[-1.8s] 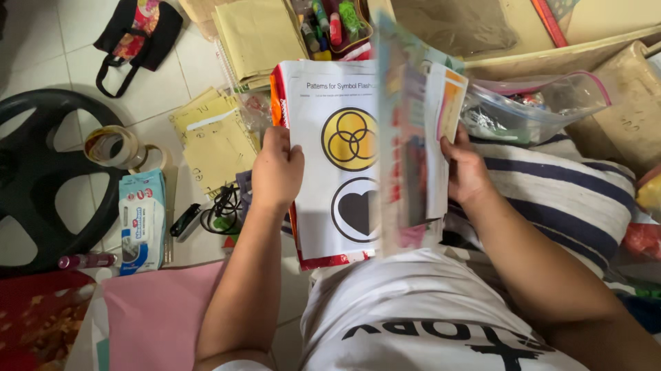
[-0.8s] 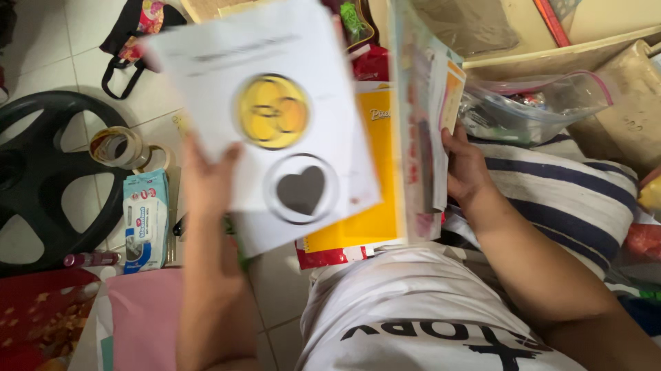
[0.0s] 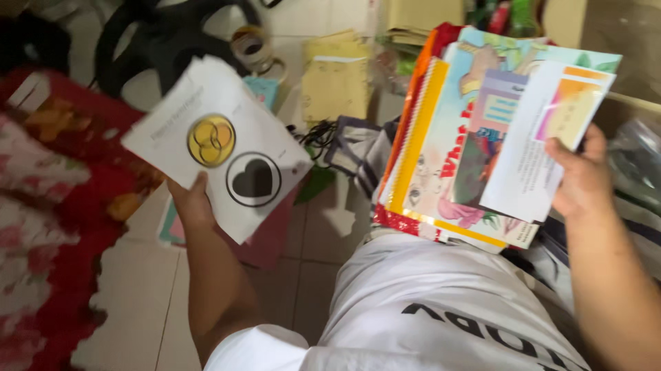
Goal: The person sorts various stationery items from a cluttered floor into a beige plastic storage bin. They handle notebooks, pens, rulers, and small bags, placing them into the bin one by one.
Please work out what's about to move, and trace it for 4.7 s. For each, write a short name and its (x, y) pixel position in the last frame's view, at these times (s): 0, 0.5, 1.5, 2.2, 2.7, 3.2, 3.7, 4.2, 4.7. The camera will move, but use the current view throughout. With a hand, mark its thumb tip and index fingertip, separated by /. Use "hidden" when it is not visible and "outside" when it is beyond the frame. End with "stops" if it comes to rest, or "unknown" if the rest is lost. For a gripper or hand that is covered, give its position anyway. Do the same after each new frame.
white symbol flashcard sheets: (222, 149) (293, 100) (521, 141) (597, 145) (598, 146) (529, 146) (427, 214) (475, 176) (475, 176)
yellow spiral notebook: (421, 144) (416, 141) hidden (463, 149) (465, 148) (318, 27) (507, 132) (615, 123) outside
stack of picture books and red folder: (491, 139) (496, 145) (443, 229) (518, 166) (516, 165) (440, 243) (439, 238) (518, 269) (518, 269)
left hand: (206, 171)/(181, 154) (277, 120)/(261, 88) (477, 122)/(461, 72) (447, 122)/(441, 98) (443, 109)/(450, 91) (271, 52)/(255, 35) (457, 89)/(456, 69) (555, 85)/(554, 56) outside
right hand: (548, 143)/(568, 119) (550, 149)/(572, 125) (553, 155)/(572, 137) (593, 170)/(580, 148) (598, 169)/(578, 148) (565, 171)/(582, 144) (535, 157)/(546, 143) outside outside

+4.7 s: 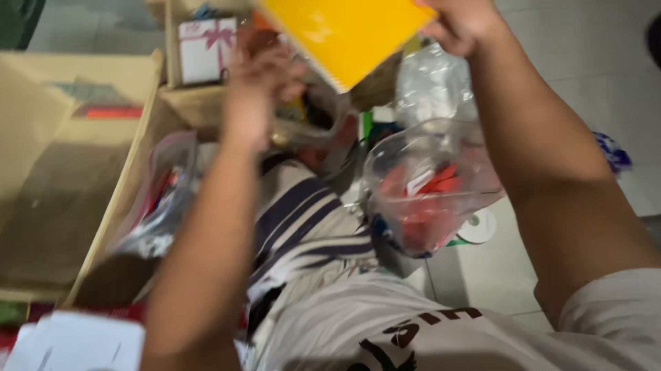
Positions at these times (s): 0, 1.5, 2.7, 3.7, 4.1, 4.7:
white symbol flashcard sheets: (77, 348) (77, 348) outside outside (15, 229) (26, 240)
yellow spiral notebook: (346, 26) (418, 86) hidden hidden hidden hidden
stack of picture books and red folder: outside outside outside (61, 222) (62, 241) (71, 236)
left hand: (282, 68)/(252, 31) (127, 167)/(130, 154) outside (7, 238)/outside (40, 253)/outside (98, 252)/(77, 229)
right hand: outside (156, 128)/(134, 99) (108, 357)/(95, 306) (22, 161)/(8, 142) (49, 199)/(47, 193) (64, 209)/(45, 202)

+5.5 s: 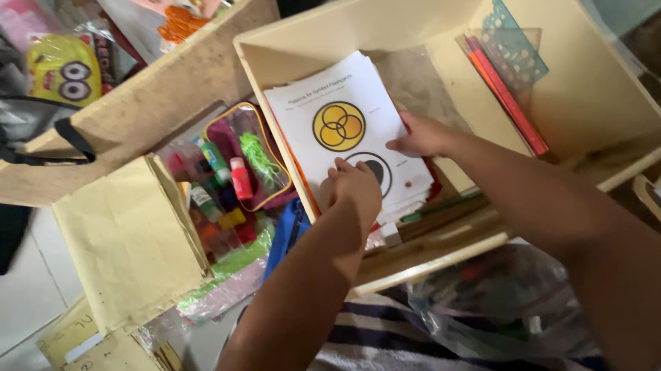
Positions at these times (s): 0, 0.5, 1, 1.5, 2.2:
white symbol flashcard sheets: (346, 142) (348, 143) (325, 157) stops
stack of picture books and red folder: (418, 201) (393, 195) stops
stack of pale yellow envelopes: (132, 242) (132, 242) (132, 242) (158, 213) (71, 329)
left hand: (361, 208)/(363, 159) (363, 195)/(350, 169) (350, 154)/(343, 133) (156, 243)/(126, 247) outside
right hand: (387, 150)/(385, 129) (379, 155)/(369, 129) (353, 147)/(337, 124) (213, 223)/(217, 189) (173, 331)/(160, 297)

